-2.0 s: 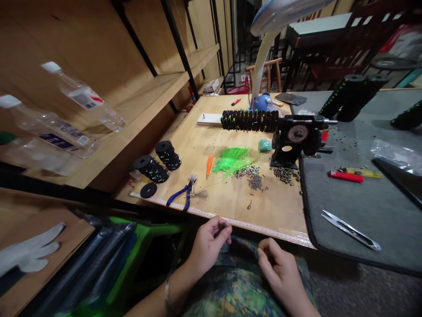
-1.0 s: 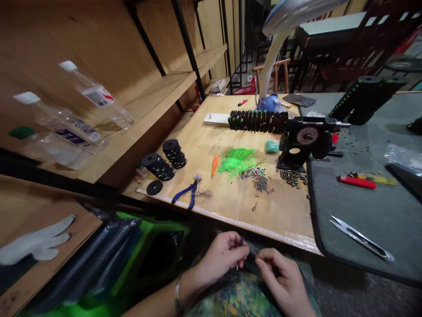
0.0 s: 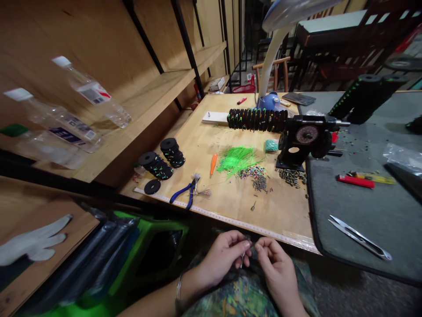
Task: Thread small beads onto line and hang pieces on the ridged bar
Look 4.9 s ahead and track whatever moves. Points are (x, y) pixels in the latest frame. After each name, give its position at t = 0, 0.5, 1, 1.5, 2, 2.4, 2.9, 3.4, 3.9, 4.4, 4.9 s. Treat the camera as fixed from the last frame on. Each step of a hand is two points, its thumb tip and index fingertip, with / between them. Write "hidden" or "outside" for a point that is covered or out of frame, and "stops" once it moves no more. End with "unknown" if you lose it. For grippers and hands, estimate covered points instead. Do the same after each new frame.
left hand: (252, 241)/(249, 249) (251, 241)/(245, 248) (253, 243)/(246, 249) (252, 244)/(245, 250) (251, 245)/(246, 249) (251, 248)/(248, 251) (253, 250)/(250, 254) (250, 249)/(248, 253) stops
right hand: (256, 244)/(255, 251) (262, 248)/(260, 251) (255, 257)/(251, 262) (254, 256)/(251, 261) (256, 252)/(255, 255) (264, 248)/(254, 244) (254, 252)/(250, 249) (255, 249)/(255, 257) (260, 247)/(257, 254) (259, 246)/(257, 254) (255, 247)/(253, 254)

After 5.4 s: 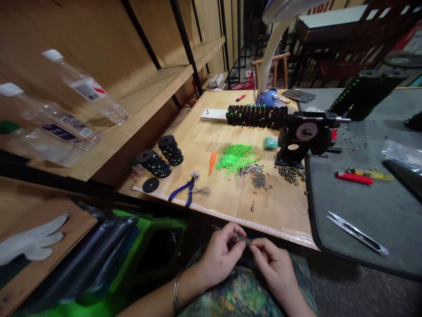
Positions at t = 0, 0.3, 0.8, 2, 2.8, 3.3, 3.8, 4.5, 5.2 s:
grey bead cluster on wire holder: (195, 176) (195, 176) (195, 176) (195, 176) (192, 166) (190, 158) (230, 215) (247, 241) (241, 238)
thin fishing line: (249, 243) (248, 240) (254, 241) (252, 233) hidden hidden hidden (255, 242) (255, 243)
left hand: (243, 244)/(245, 239) (236, 228)/(238, 230) (247, 245)/(247, 240) (240, 228)/(242, 229) (198, 177)/(195, 169) (196, 161)/(191, 155) (239, 226)/(231, 221) (259, 253)/(249, 249) (256, 244)/(249, 247)
right hand: (251, 247)/(249, 254) (257, 250)/(260, 259) (260, 243)/(260, 251) unknown

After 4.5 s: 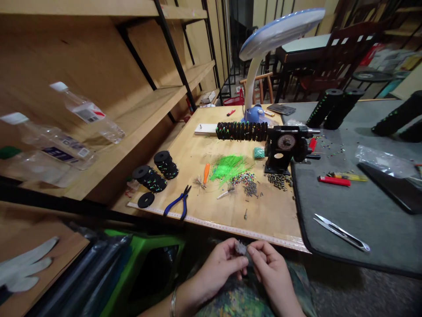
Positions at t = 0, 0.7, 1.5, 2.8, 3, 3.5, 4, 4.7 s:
grey bead cluster on wire holder: (241, 249) (235, 246) (232, 244) (241, 255) (240, 256) (237, 256) (231, 256) (176, 246)
thin fishing line: (249, 249) (248, 251) (247, 253) (251, 256) (253, 255) (251, 255) (248, 256) (218, 239)
left hand: (252, 260)/(243, 258) (249, 251)/(243, 256) (246, 248)/(240, 252) (248, 259)/(246, 265) (249, 262)/(247, 266) (247, 262)/(245, 264) (246, 259)/(245, 262) (195, 253)/(195, 256)
right hand: (250, 247)/(249, 255) (250, 247)/(250, 256) (249, 251)/(251, 264) (250, 244)/(252, 254) (254, 242)/(254, 253) (255, 244)/(255, 253) (250, 249)/(250, 256) (234, 228)/(235, 235)

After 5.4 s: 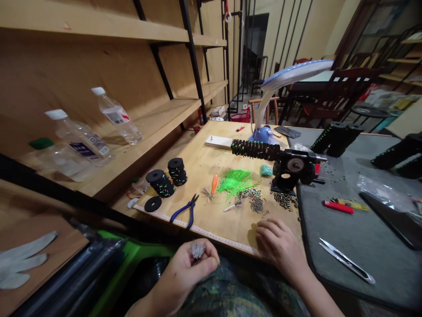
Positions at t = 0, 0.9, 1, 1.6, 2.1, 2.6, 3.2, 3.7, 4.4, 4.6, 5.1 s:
silver thread snips: (347, 261) (347, 261) (347, 261) (347, 261) (338, 257) (306, 263) (271, 270) (269, 269) (327, 255) (334, 251) (334, 251)
grey bead cluster on wire holder: (198, 251) (217, 216) (220, 216) (220, 210) stops
thin fishing line: hidden hidden hidden (267, 261) (265, 253) (265, 254) (267, 263) (268, 265) (262, 258) (255, 260) (254, 275)
left hand: (220, 259)/(213, 267) (222, 222)/(221, 222) (219, 221)/(222, 217) (268, 259)/(264, 259) (267, 253)/(261, 256) (265, 255)/(260, 259) (262, 264)/(264, 271) (263, 267)/(264, 275) (262, 258)/(255, 261) (254, 257)/(250, 263) (246, 267)/(245, 275)
right hand: (260, 234)/(255, 234) (261, 260)/(259, 272) (265, 260)/(261, 267) (265, 262)/(259, 265) (329, 263)/(330, 254) unknown

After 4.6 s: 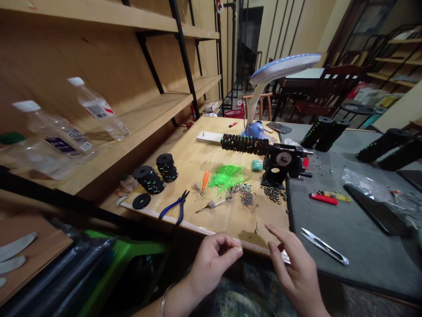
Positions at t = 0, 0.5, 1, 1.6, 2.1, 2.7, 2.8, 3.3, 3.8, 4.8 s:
thin fishing line: (243, 251) (242, 266) (248, 257) (224, 243) (206, 234) (202, 237) (201, 235) (198, 231) (206, 233) (221, 237)
left hand: (242, 249)/(237, 254) (234, 259)/(234, 266) (232, 244)/(229, 250) (225, 238)/(223, 244) (191, 234)/(195, 237) (194, 263)/(203, 251) (193, 262)/(201, 251) (199, 257)/(200, 241) (210, 258)/(204, 231) (207, 245)/(206, 231)
right hand: (274, 244)/(269, 228) (256, 269)/(249, 273) (272, 286)/(264, 269) (223, 245)/(226, 254) (220, 234)/(220, 243) (208, 229)/(208, 235) (207, 229)/(207, 235) (207, 229)/(205, 231) (213, 231)/(213, 237) (241, 240)/(242, 249)

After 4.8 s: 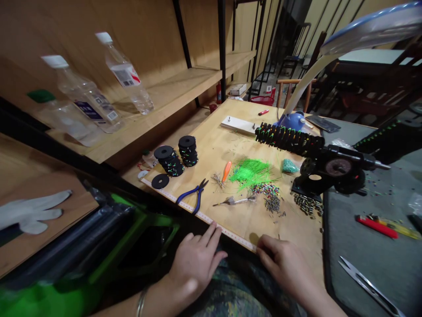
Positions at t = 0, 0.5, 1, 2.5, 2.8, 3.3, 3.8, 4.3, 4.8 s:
thin fishing line: (238, 240) (258, 250) (254, 246) (250, 235) (249, 235) (250, 233) (249, 236) (262, 252) (262, 255)
left hand: (223, 246)/(222, 229) (255, 249)/(261, 254) (247, 244)/(246, 248) (243, 232)/(240, 238) (246, 236)/(244, 241) (242, 229)/(239, 234) (236, 233)/(240, 231) (265, 260)/(258, 261) (258, 265)/(255, 267)
right hand: (261, 249)/(260, 259) (261, 250)/(263, 261) (263, 252)/(262, 259) (261, 237)/(259, 243) (257, 237)/(254, 241) (262, 236)/(261, 244) (265, 240)/(265, 248) (266, 245)/(269, 255) (270, 243)/(274, 254)

